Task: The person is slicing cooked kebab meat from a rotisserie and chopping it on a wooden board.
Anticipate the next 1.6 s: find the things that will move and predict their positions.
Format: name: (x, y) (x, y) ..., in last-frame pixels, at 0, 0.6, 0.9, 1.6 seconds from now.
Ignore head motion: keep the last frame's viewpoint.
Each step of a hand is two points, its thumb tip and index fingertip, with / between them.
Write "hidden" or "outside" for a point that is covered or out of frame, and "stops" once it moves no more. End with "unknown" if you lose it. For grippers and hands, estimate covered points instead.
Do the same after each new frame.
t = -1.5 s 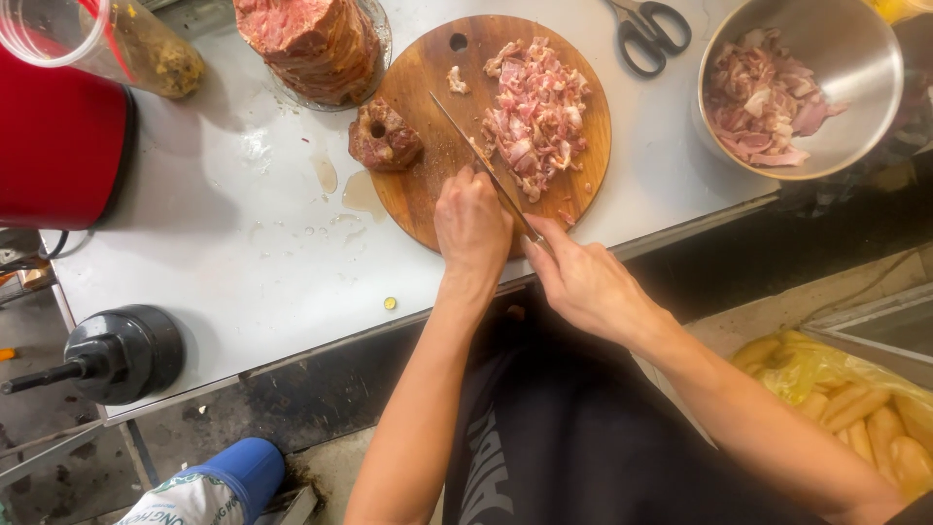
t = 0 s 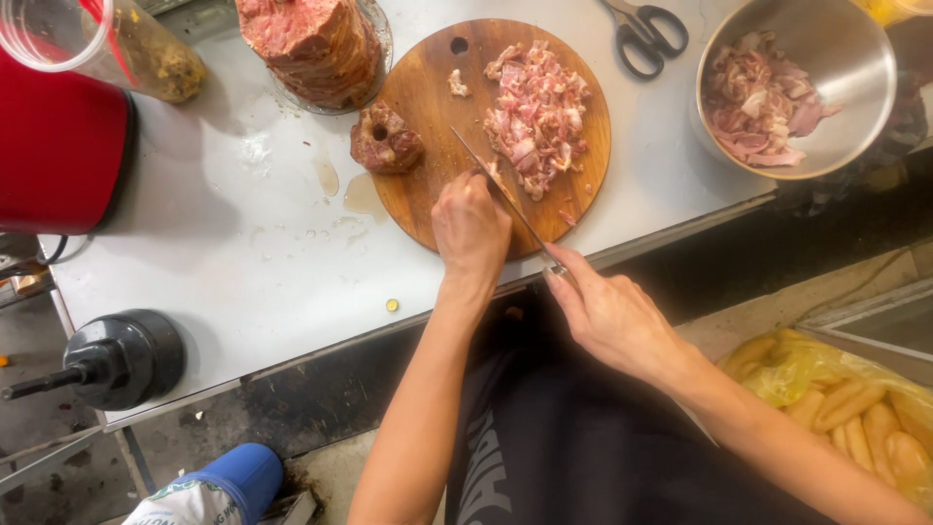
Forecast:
kitchen knife: (513, 209) (509, 204) (498, 187) (501, 195)
right hand: (553, 280)/(540, 256) (552, 278)/(540, 253) (534, 255)/(526, 233) (543, 268)/(533, 246)

